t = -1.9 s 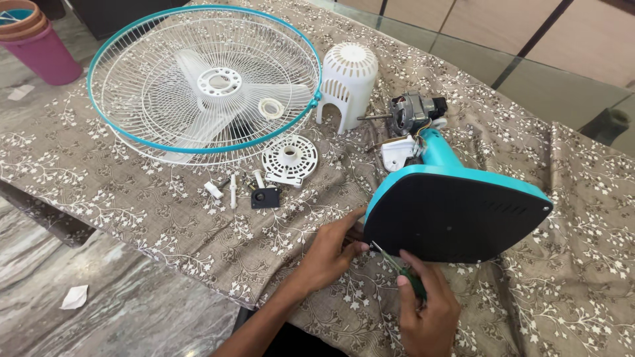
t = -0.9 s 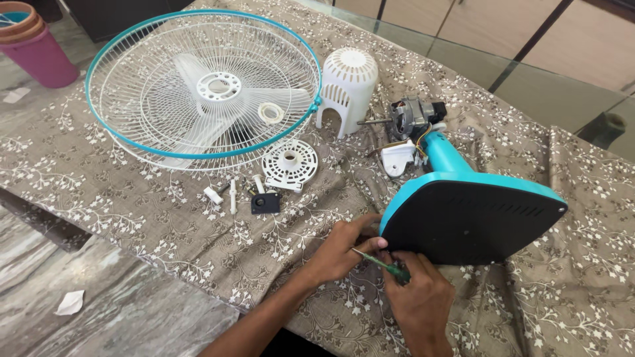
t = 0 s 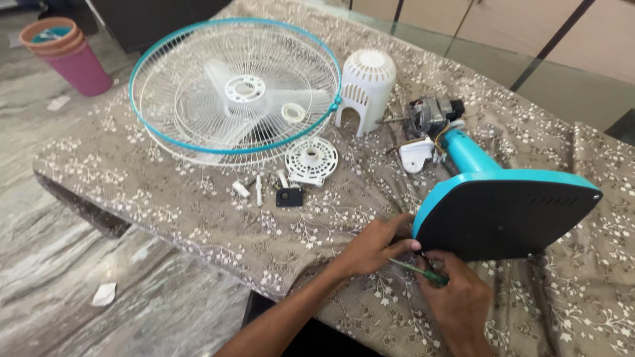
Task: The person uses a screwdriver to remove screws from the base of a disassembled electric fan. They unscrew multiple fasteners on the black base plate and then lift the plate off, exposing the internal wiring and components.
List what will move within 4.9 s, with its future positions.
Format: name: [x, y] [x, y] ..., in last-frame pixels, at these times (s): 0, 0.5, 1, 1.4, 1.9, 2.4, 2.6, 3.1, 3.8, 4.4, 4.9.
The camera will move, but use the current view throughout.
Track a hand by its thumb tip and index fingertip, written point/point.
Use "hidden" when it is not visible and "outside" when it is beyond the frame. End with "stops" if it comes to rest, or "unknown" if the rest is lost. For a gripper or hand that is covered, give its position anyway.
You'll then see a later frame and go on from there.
green-handled screwdriver: [423, 273] [420, 272] [421, 271] [421, 271] [420, 271] [422, 273] [425, 275] [446, 269] [437, 267] [448, 247] [474, 247]
small silver screw: hidden hidden hidden hidden hidden hidden hidden [428, 259] [269, 194] [261, 186] [254, 179]
left hand: [421, 246]/[418, 220] [418, 243]/[416, 218] [416, 245]/[415, 217] [419, 245]/[418, 220] [417, 248]/[416, 224] [419, 248]/[417, 225] [419, 248]/[416, 219] [423, 261]/[428, 257] [269, 195]/[268, 194] [278, 201]/[279, 197] [413, 255]/[401, 224]
right hand: [419, 263]/[432, 256] [421, 260]/[430, 254] [420, 259]/[434, 256] [420, 262]/[430, 253] [420, 269]/[423, 258] [421, 260]/[431, 259] [425, 262]/[434, 256] [430, 260]/[425, 261] [430, 260]/[433, 252] [463, 254]/[450, 268] [481, 258]/[468, 258]

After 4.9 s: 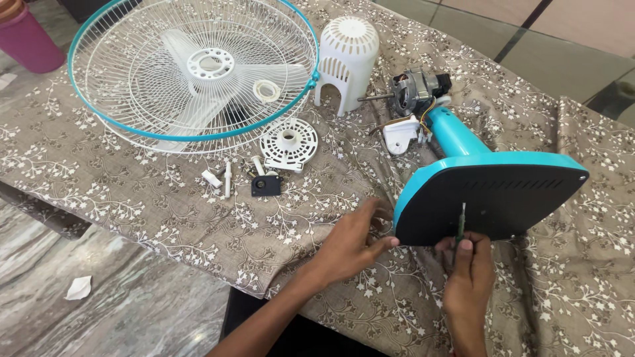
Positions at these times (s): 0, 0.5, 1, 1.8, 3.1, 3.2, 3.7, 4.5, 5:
green-handled screwdriver: [460, 229] [495, 240] [489, 253] [523, 276] [527, 271] [532, 271] [539, 266] [542, 261] [529, 258]
teal fan base with motor: [486, 199] [460, 186] [404, 187] [401, 187] [413, 196] [415, 198] stops
small silver screw: [582, 178] [582, 178] [582, 178] [582, 178] [510, 204] [513, 204] [511, 201] [506, 198] [508, 191]
left hand: [398, 241]/[386, 208] [374, 195]/[374, 181] [325, 170]/[313, 153] [368, 185]/[341, 154] [375, 200]/[355, 162] [375, 202]/[357, 163] [373, 208]/[363, 171] [374, 211]/[367, 173] [376, 212]/[369, 170]
right hand: [467, 240]/[454, 240] [492, 258]/[499, 247] [475, 256]/[485, 242] [510, 280]/[535, 270] [519, 267]/[544, 275] [521, 264]/[545, 276] [529, 268]/[541, 269] [527, 253]/[541, 251] [521, 253]/[534, 257]

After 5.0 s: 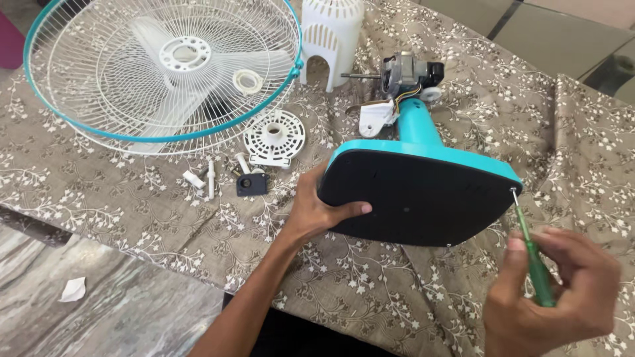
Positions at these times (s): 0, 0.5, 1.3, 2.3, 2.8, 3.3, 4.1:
green-handled screwdriver: [533, 254] [546, 253] [557, 255] [547, 253] [547, 253] [539, 243] [556, 248]
left hand: [370, 208]/[360, 162] [360, 195]/[351, 172] [349, 178]/[347, 183] [350, 181]/[348, 183] [350, 179]/[348, 186] [360, 182]/[356, 176] [358, 183]/[356, 176]
right hand: [525, 248]/[539, 253] [548, 256]/[558, 262] [535, 253]/[574, 270] [541, 253]/[566, 263] [543, 256]/[556, 268] [537, 242]/[549, 252] [544, 248]/[576, 261]

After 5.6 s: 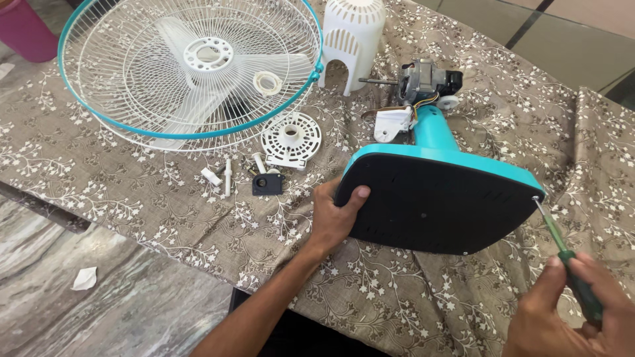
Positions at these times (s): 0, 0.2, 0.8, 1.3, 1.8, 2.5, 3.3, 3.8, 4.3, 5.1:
green-handled screwdriver: [570, 261] [557, 264] [570, 262] [572, 256] [568, 262] [585, 262] [563, 263] [574, 263] [580, 262] [582, 263]
small silver screw: [536, 198] [533, 200] [532, 203] [533, 202] [535, 204] [539, 204] [537, 204] [539, 203] [548, 202] [557, 201]
right hand: [555, 277]/[572, 277] [542, 271]/[554, 271] [575, 277]/[596, 283] [568, 280]/[598, 275] [568, 271]/[601, 278] [575, 275]/[627, 281] [571, 275]/[584, 271] [579, 276]/[590, 284] [575, 267]/[593, 274] [580, 260]/[605, 273]

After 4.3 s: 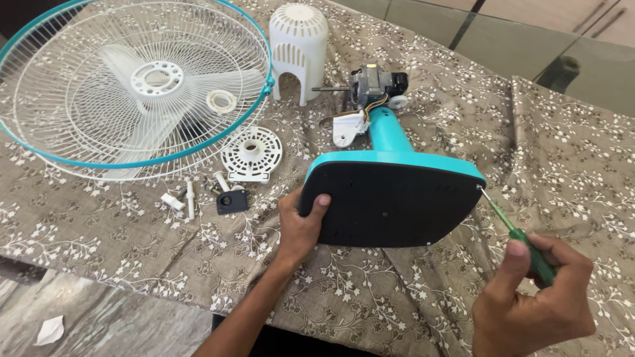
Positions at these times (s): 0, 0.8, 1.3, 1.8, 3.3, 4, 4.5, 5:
green-handled screwdriver: [520, 238] [522, 238] [512, 228] [512, 236] [524, 192] [549, 161] [492, 241] [478, 223]
teal fan base with motor: [390, 199] [387, 199] [389, 199] [388, 198] [372, 190] [371, 202] stops
small silver screw: [479, 187] [488, 185] [482, 185] [475, 184] [458, 199] stops
left hand: [329, 193]/[326, 193] [328, 194]/[323, 201] [329, 192]/[325, 195] [327, 192]/[327, 192] [293, 176]/[301, 198] [299, 184]/[300, 195] [304, 187]/[304, 197] [305, 192]/[309, 195]
right hand: [516, 243]/[532, 247] [520, 236]/[542, 245] [515, 241]/[517, 242] [516, 238]/[522, 243] [526, 202]/[525, 179] [554, 171]/[554, 161] [467, 209]/[475, 216] [464, 203]/[470, 214]

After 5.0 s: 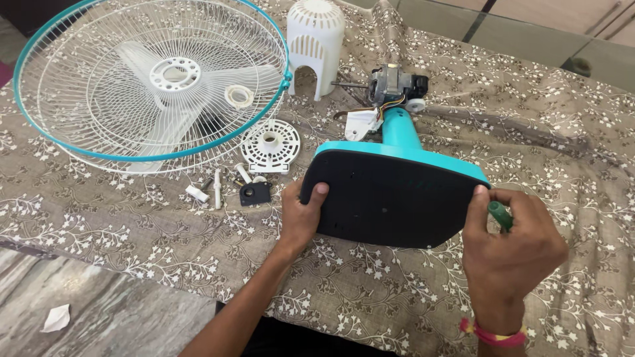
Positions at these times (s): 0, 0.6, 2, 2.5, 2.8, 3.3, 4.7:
green-handled screwdriver: [499, 214] [521, 219] [467, 239] [383, 248] [357, 254] [359, 256] [462, 291]
teal fan base with motor: [392, 195] [403, 196] [404, 200] [401, 203] [401, 203] [401, 203] [407, 202]
small silver screw: [485, 190] [486, 188] [411, 206] [325, 237] [301, 238] [212, 184] hidden
left hand: [326, 184]/[326, 188] [342, 197]/[340, 190] [337, 193]/[309, 171] [329, 235]/[328, 226] [310, 232]/[309, 229] [213, 187]/[216, 180] [359, 232]/[333, 202]
right hand: [485, 195]/[491, 205] [487, 194]/[500, 191] [425, 204]/[427, 195] [340, 239]/[341, 229] [326, 243]/[338, 223] [334, 250]/[342, 236] [465, 287]/[463, 279]

